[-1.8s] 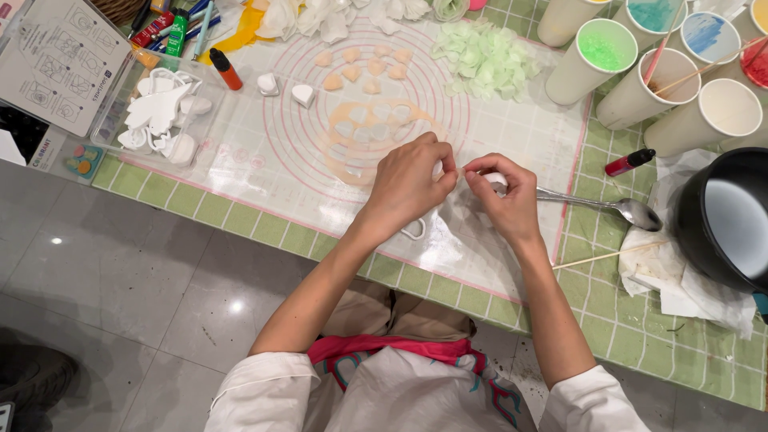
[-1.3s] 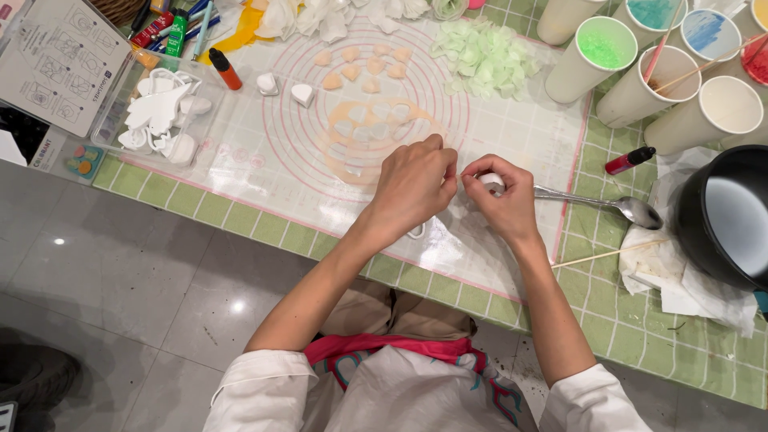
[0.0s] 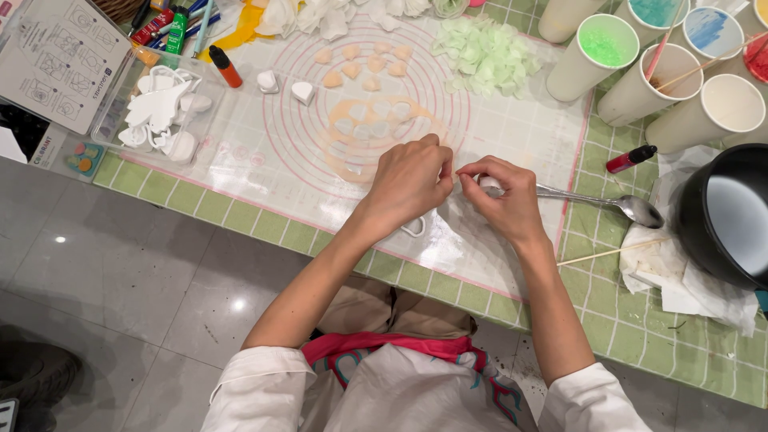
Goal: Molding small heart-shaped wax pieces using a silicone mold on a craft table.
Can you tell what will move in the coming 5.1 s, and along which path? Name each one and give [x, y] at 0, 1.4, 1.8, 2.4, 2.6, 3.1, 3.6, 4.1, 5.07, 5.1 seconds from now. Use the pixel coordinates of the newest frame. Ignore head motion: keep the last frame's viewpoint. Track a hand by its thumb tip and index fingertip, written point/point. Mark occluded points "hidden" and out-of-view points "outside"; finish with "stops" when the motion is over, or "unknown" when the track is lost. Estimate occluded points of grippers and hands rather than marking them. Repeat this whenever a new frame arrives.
white heart-shaped outline cutter: [413, 226] [413, 226] [413, 226] [413, 226] [413, 226] [413, 226] [413, 226] [413, 226] [395, 190] [385, 179]
white silicone petal mold top: hidden [430, 157] [423, 148] [433, 155] [434, 155] [422, 150] [315, 65] [295, 64] [307, 148] [307, 148]
white silicone petal mold base: [490, 182] [517, 173] [500, 191] [498, 192] [497, 193] [498, 195] [496, 192] stops
peach molded wax petal: hidden [463, 172] [461, 144] [467, 150] [467, 150] [464, 151] [335, 78] [318, 71] stops
left hand: [444, 177]/[440, 177] [457, 169]/[452, 170] [456, 148]/[453, 152] [465, 156]/[458, 157] [463, 156]/[456, 158] [454, 149]/[449, 150] [333, 67]/[324, 64] [304, 72]/[292, 52] [401, 209]/[394, 185] [395, 199]/[384, 174]
right hand: [464, 178]/[463, 172] [497, 152]/[492, 161] [465, 173]/[474, 155] [467, 165]/[474, 162] [468, 164]/[473, 163] [470, 166]/[473, 162] [465, 173]/[470, 169] [467, 172]/[472, 168] [464, 176]/[466, 171] [463, 176]/[464, 170]

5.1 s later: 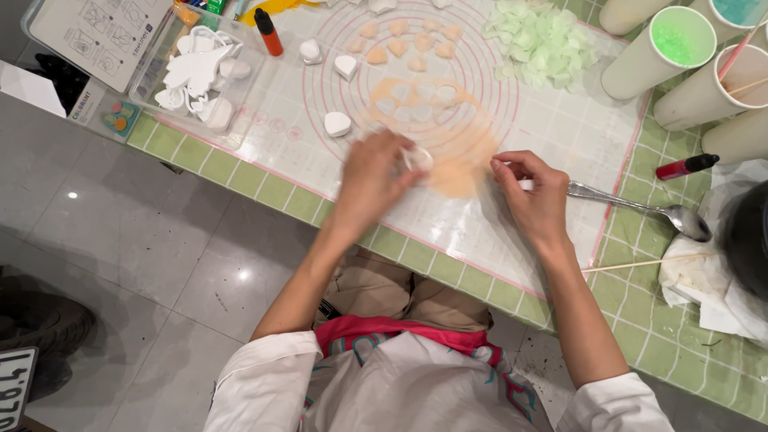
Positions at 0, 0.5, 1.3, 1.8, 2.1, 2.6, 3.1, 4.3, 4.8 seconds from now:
white heart-shaped outline cutter: [418, 160] [417, 137] [418, 138] [420, 138] [422, 138] [424, 136] [420, 137] [419, 143] [418, 144]
left hand: [424, 182]/[416, 155] [431, 156]/[408, 131] [425, 167]/[413, 125] [419, 160]/[416, 130] [416, 158]/[418, 130] [412, 150]/[417, 129] [417, 153]/[409, 130] [413, 157]/[417, 145] [411, 154]/[413, 146]
right hand: [497, 164]/[498, 158] [455, 151]/[453, 139] [425, 150]/[426, 136] [426, 148]/[430, 139] [418, 149]/[436, 147] [422, 151]/[430, 144] [427, 160]/[429, 129] [433, 171]/[446, 136] [434, 177]/[447, 145]

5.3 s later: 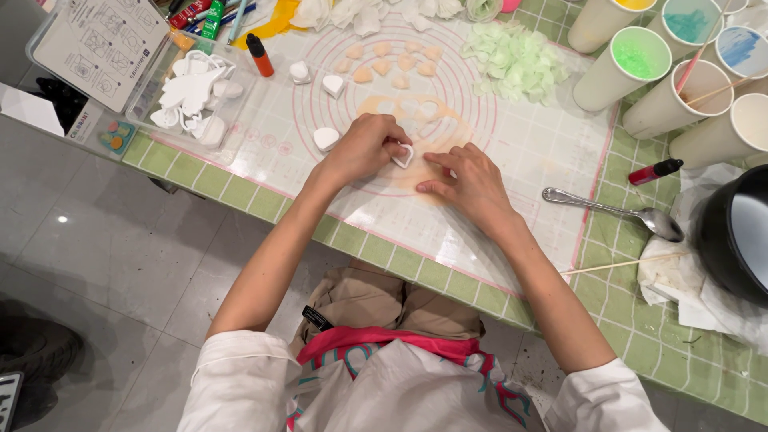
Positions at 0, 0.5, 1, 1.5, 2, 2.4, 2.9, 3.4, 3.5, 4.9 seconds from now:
white heart-shaped outline cutter: [402, 155] [411, 131] [426, 150] [427, 145] [374, 152] [370, 166] [414, 174] [431, 140] [440, 141] [465, 144]
white silicone petal mold base: hidden [456, 167] [466, 170] [486, 161] [477, 145] [456, 131] [451, 187] [509, 179] [511, 176] hidden
left hand: [402, 152]/[403, 145] [409, 128]/[411, 128] [429, 150]/[422, 143] [427, 146]/[419, 138] [375, 152]/[379, 144] [368, 160]/[367, 154] [411, 169]/[406, 164] [426, 130]/[424, 125] [436, 131]/[433, 128] [458, 147]/[459, 138]
right hand: [419, 191]/[428, 159] [419, 171]/[429, 123] [431, 169]/[429, 132] [452, 148]/[453, 118] [446, 131]/[448, 119] [432, 118]/[433, 110] [417, 193]/[422, 163] [489, 166]/[486, 156] [490, 164]/[487, 153] [463, 155]/[471, 142]

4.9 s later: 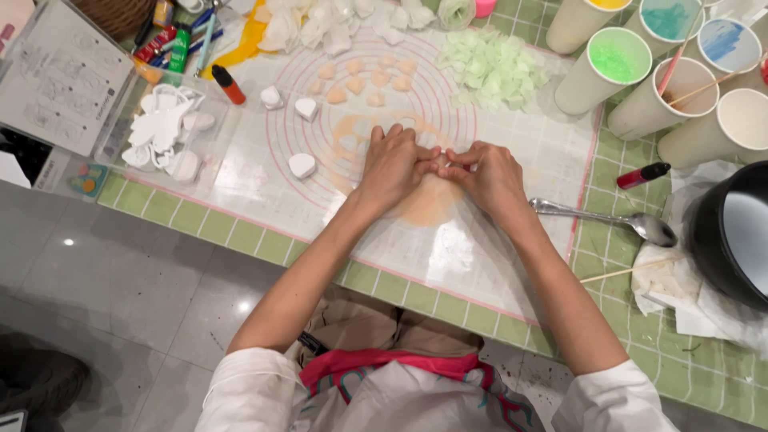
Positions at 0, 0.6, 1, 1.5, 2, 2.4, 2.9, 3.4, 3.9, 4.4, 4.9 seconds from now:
right hand: [442, 173]/[449, 158] [439, 171]/[448, 158] [440, 169]/[449, 157] [441, 193]/[455, 145] [439, 196]/[455, 151] [443, 195]/[459, 136] [440, 180]/[451, 169] [433, 191]/[464, 181] [435, 194]/[449, 142] [435, 197]/[449, 149] [436, 196]/[461, 140]

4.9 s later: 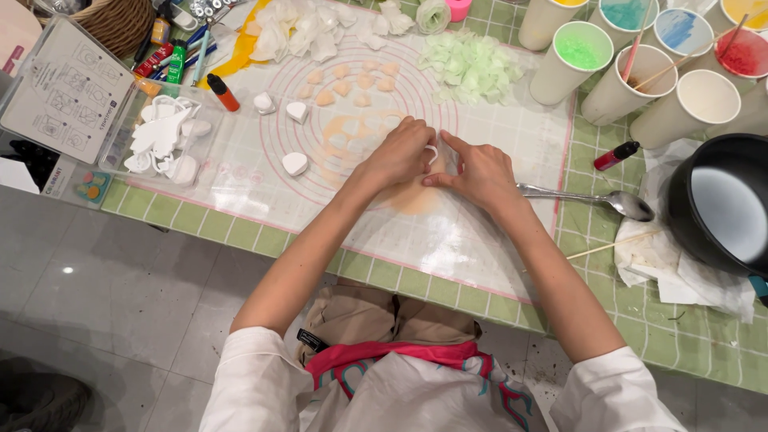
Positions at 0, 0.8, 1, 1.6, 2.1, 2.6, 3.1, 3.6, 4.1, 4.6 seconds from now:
white heart-shaped outline cutter: [430, 155] [428, 156] [425, 156] [417, 156] [413, 159] [416, 157] [412, 126] [429, 131] [425, 126] [423, 128]
flat peach heart-shaped wax piece: hidden hidden hidden hidden hidden hidden [418, 127] [436, 148] stops
left hand: [427, 156]/[427, 150] [424, 167]/[424, 155] [421, 164]/[419, 155] [419, 163]/[419, 154] [419, 168]/[421, 156] [420, 168]/[416, 162] [430, 138]/[429, 139] [441, 140]/[452, 158] [443, 147]/[452, 154] [442, 151]/[450, 157]
right hand: [424, 189]/[445, 135] [424, 189]/[444, 142] [424, 189]/[444, 143] [424, 190]/[443, 145] [423, 190]/[442, 145] [423, 191]/[442, 146] [430, 179]/[444, 137] [450, 159]/[447, 133] stops

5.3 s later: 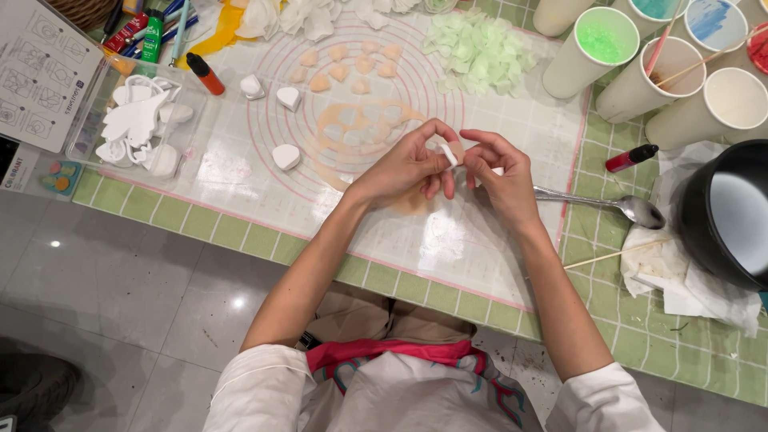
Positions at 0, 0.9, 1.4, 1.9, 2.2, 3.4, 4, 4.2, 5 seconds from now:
white heart-shaped outline cutter: [448, 155] [456, 223] stops
white silicone petal mold top: [286, 156] [286, 156] [286, 156] [286, 156] [286, 156] [286, 156] [427, 154] [467, 153] [476, 156]
white silicone petal mold base: [497, 172] [486, 163] [481, 158] [466, 158] [463, 159] [457, 158] [462, 152] [470, 158] [465, 148]
flat peach heart-shaped wax piece: [457, 161] [472, 142] [478, 161] [465, 161] [462, 160] [457, 159] [462, 152] hidden hidden
left hand: [450, 157]/[454, 149] [454, 169]/[455, 161] [469, 159]/[463, 160] [462, 154]/[451, 153] [457, 154]/[448, 153] [393, 143]/[389, 131] [431, 175]/[432, 136] [465, 175]/[473, 139] [480, 191]/[477, 128]
right hand: [465, 158]/[462, 137] [479, 150]/[473, 154] [504, 141]/[479, 129] [487, 150]/[466, 138] [484, 150]/[460, 138] [473, 155]/[456, 137] [490, 145]/[461, 133] [484, 152]/[463, 136] [485, 152]/[471, 130]

